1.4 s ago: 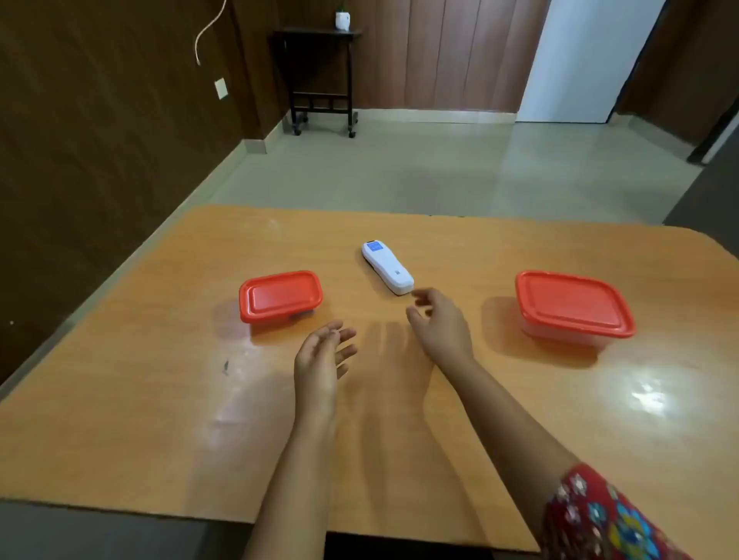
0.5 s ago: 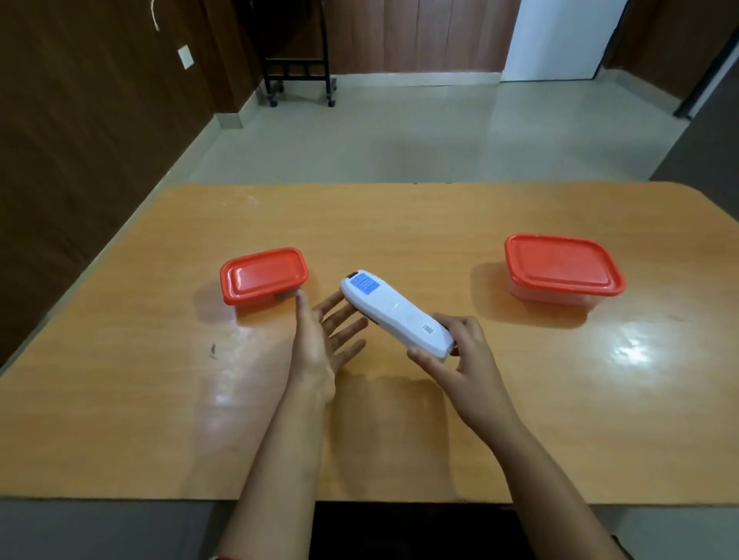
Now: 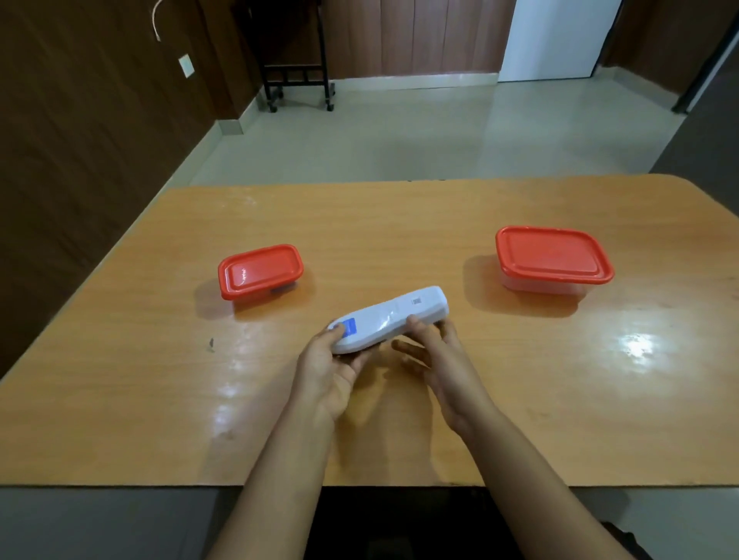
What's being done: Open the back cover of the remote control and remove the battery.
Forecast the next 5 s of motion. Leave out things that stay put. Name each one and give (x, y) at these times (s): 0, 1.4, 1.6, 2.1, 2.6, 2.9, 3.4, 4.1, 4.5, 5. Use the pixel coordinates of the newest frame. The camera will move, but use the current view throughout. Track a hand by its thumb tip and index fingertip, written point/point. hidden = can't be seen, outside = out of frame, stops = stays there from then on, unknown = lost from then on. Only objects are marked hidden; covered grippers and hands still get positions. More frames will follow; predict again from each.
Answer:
white remote control: (388, 320) (393, 377) (392, 377) (393, 367) (394, 344) (390, 311) (355, 318) (338, 318) (341, 321) (364, 317)
white battery cover: (418, 307) (374, 336) (369, 331) (373, 326) (426, 316) (429, 320) (380, 338) (447, 299) (442, 307) (436, 307)
blue battery: hidden hidden hidden hidden hidden hidden hidden (359, 336) (360, 339) (379, 348)
blue battery: hidden hidden hidden hidden hidden hidden hidden (366, 334) (367, 336) (391, 347)
left hand: (350, 325)/(356, 318) (372, 317)/(372, 316) (368, 312)/(368, 310) (372, 316)/(364, 304) (376, 331)/(376, 327) (350, 301)/(363, 302) (352, 312)/(343, 289) (333, 311)/(332, 298) (334, 308)/(335, 293) (356, 311)/(373, 298)
right hand: (406, 320)/(411, 311) (380, 355)/(370, 360) (378, 351)/(370, 362) (389, 358)/(378, 358) (418, 318)/(416, 303) (421, 318)/(427, 307) (369, 360)/(394, 336) (435, 315)/(463, 304) (430, 318)/(466, 305) (366, 343)/(374, 328)

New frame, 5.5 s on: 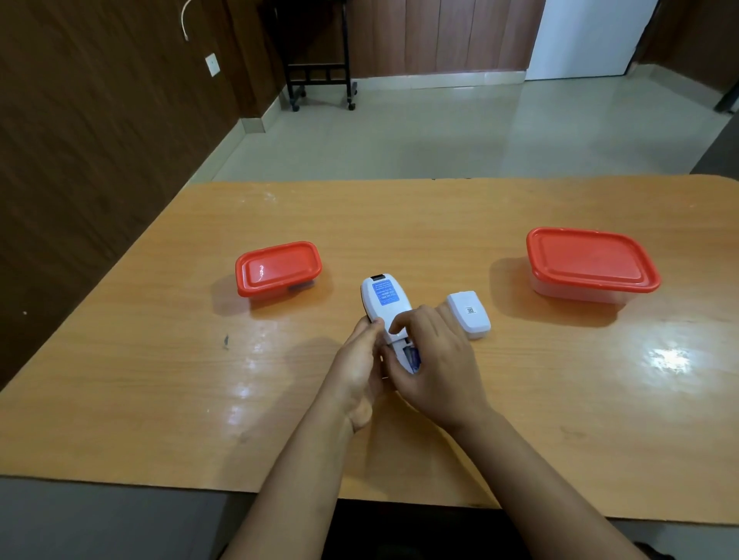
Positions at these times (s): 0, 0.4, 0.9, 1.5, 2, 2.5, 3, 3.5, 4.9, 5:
white remote control: (393, 322) (373, 326) (364, 327) (363, 318) (359, 316) (374, 313) (382, 319) (383, 329) (380, 322) (380, 324)
blue battery: (397, 352) (392, 349) (462, 321) (456, 322) stops
blue battery: (413, 357) (401, 345) (387, 345) (383, 342) (376, 340) (374, 345) (379, 352) (379, 360) (442, 325) (444, 322)
left hand: (384, 321)/(405, 306) (357, 312)/(373, 298) (344, 312)/(357, 297) (346, 304)/(363, 292) (343, 296)/(362, 294) (364, 293)/(386, 294) (374, 297)/(390, 299) (378, 303)/(394, 311) (369, 314)/(385, 307) (369, 317)/(384, 311)
right hand: (388, 343)/(398, 329) (384, 351)/(385, 327) (449, 319)/(457, 319) (412, 331)/(412, 324) (394, 355)/(387, 321) (379, 365)/(381, 312) (382, 374)/(387, 332) (379, 379)/(388, 339) (439, 321)/(450, 330) (442, 316)/(455, 329)

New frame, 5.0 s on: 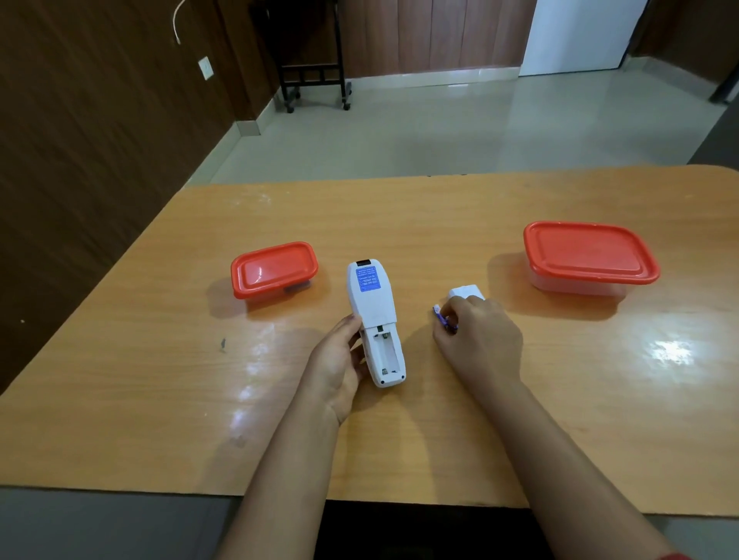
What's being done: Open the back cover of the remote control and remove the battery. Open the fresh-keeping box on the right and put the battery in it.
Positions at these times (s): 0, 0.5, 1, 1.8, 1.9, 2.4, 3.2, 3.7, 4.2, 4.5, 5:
white remote control: (378, 322) (387, 321) (411, 308) stops
blue battery: (454, 318) (454, 318) (454, 318) (454, 318) (454, 318) (454, 318) (454, 318) (454, 318) (454, 318) (454, 318) (467, 339)
blue battery: (442, 319) (443, 313) (443, 313) (443, 313) (443, 313) (443, 313) (443, 313) (443, 313) (443, 313) (443, 313) (450, 333)
large red lid: (590, 252) (590, 252) (590, 252) (593, 255) (594, 269) (608, 335) (639, 269) (723, 341) (712, 343) stops
large clear plastic box: (583, 282) (583, 282) (583, 282) (576, 287) (576, 300) (604, 363) (604, 342) (622, 346) (604, 350) stops
left hand: (366, 315)/(381, 309) (375, 317)/(392, 313) (348, 300)/(358, 292) (435, 304)/(454, 300) (453, 308)/(465, 298) (536, 400)/(499, 298) (582, 399)/(511, 290) (586, 398)/(517, 293) (477, 341)/(479, 304) (391, 311)/(393, 290) (408, 314)/(405, 292)
right hand: (440, 312)/(454, 326) (384, 367)/(395, 332) (403, 332)/(427, 317) (578, 291)/(562, 276) (586, 308)/(571, 291) (561, 391)/(564, 341) (690, 302)/(658, 276) outside (655, 339)/(657, 313) (476, 327)/(473, 311) (455, 321)/(456, 314)

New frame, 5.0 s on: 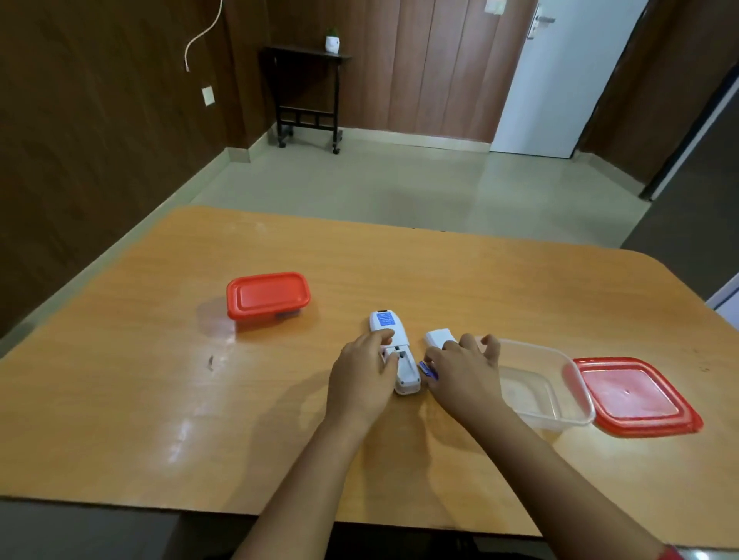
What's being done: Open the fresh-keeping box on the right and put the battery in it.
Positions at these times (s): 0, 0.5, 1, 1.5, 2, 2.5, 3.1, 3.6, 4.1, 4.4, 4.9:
blue battery: (442, 377) (455, 399) (529, 370) (538, 398) (571, 387) (571, 387) hidden hidden hidden hidden hidden
blue battery: (426, 369) (449, 397) (519, 370) (533, 404) (535, 404) (535, 404) hidden hidden hidden hidden hidden
large red lid: (630, 396) (630, 396) (630, 396) (630, 396) (619, 393) (641, 371) (532, 399) (525, 396) (521, 399) (518, 401) (528, 404)
large clear plastic box: (533, 386) (533, 386) (533, 386) (533, 386) (562, 397) (540, 393) (536, 412) (526, 421) (524, 428) (521, 429) (531, 435)
left hand: (393, 348)/(391, 329) (442, 383)/(451, 373) (511, 387)/(512, 376) (491, 381)/(488, 369) (505, 381)/(495, 367) (481, 371)/(477, 362) (488, 364)/(474, 365) (475, 355)/(466, 377) (476, 346)/(461, 367) (470, 347)/(467, 373) (456, 362)/(452, 382)
right hand: (431, 359)/(432, 353) (455, 382)/(457, 386) (515, 370)/(518, 362) (525, 398)/(529, 393) (623, 402)/(663, 384) (703, 374)/(690, 352) (617, 404)/(579, 388) (580, 376)/(567, 360) (579, 367)/(569, 389) (573, 368)/(563, 388) (622, 374)/(581, 394)

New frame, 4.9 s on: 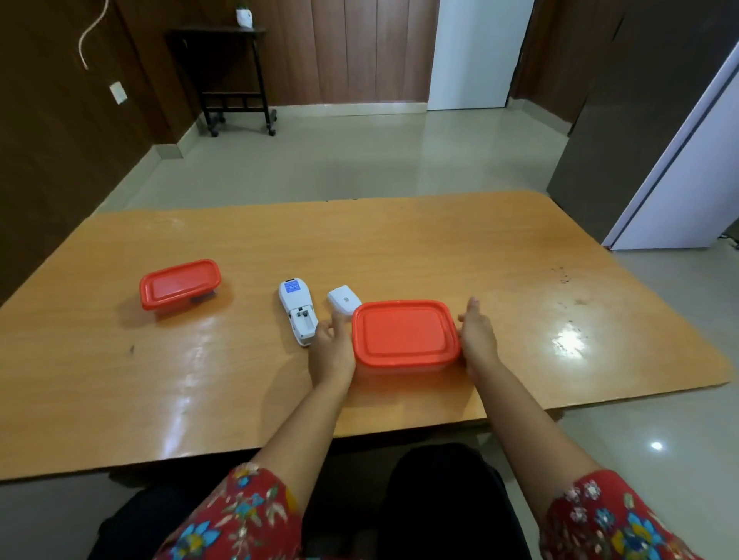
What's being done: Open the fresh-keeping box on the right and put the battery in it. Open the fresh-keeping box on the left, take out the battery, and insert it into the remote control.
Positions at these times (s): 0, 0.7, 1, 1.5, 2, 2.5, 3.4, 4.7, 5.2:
large red lid: (405, 333) (504, 233) (523, 196) (521, 190) (506, 190) stops
large clear plastic box: (405, 356) (502, 249) (520, 211) (517, 206) (505, 205) stops
small red lid: (180, 282) (180, 282) (180, 282) (180, 282) (180, 282) (180, 282) (187, 281) (224, 355) (222, 352)
small clear plastic box: (185, 303) (185, 303) (185, 303) (185, 303) (185, 303) (185, 303) (184, 302) (211, 377) (210, 378)
left hand: (336, 309)/(344, 327) (483, 263)/(468, 249) (500, 219)/(490, 207) (499, 208)/(490, 199) (490, 210)/(486, 204) (400, 302)/(414, 296) (184, 324)/(146, 274) (211, 398)/(169, 349) (212, 393)/(183, 352)
right hand: (471, 295)/(455, 318) (529, 252)/(534, 247) (546, 208)/(553, 205) (547, 195)/(549, 201) (539, 213)/(538, 217) (468, 295)/(449, 296) (250, 371)/(252, 340) (226, 395)/(215, 363) (201, 384)/(212, 367)

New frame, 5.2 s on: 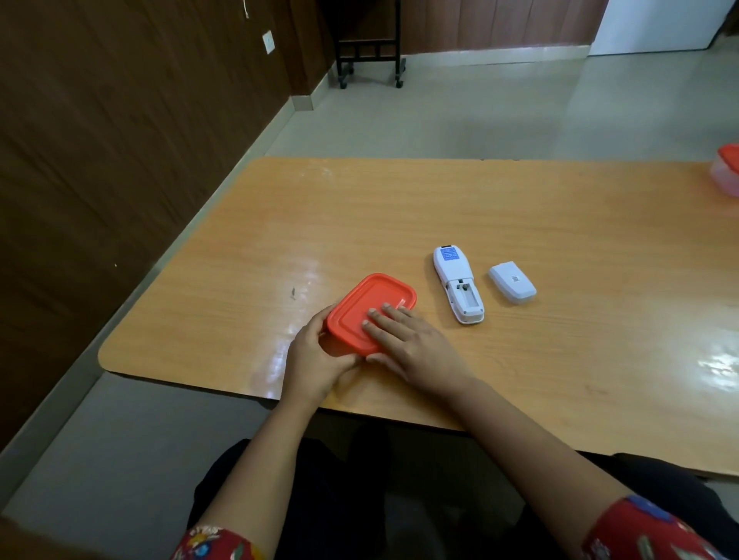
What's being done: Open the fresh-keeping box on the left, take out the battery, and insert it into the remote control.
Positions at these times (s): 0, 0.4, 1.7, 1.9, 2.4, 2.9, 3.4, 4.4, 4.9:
white remote control: (458, 284) (458, 284) (458, 284) (458, 284) (458, 284) (458, 284) (460, 269) (412, 276) (429, 282)
small red lid: (372, 312) (392, 262) (308, 291) stops
small clear plastic box: (366, 338) (371, 321) (374, 312) stops
blue battery: hidden (394, 311) (395, 311) (395, 311) (393, 310) (438, 302) (489, 294) (489, 283) (475, 289)
left hand: (371, 355)/(345, 307) (381, 359)/(349, 307) (281, 292)/(268, 283) (292, 276)/(284, 263) (335, 267)/(337, 254) (359, 260)/(365, 245) (396, 260)/(403, 245) (408, 259)/(414, 238) (427, 263)/(437, 247)
right hand: (367, 346)/(369, 327) (416, 276)/(405, 265) (433, 289)/(420, 286) (417, 298)/(412, 294) (391, 317)/(393, 292) (479, 288)/(466, 272) (458, 284)/(482, 309) (488, 292)/(504, 259) (472, 292)/(476, 276)

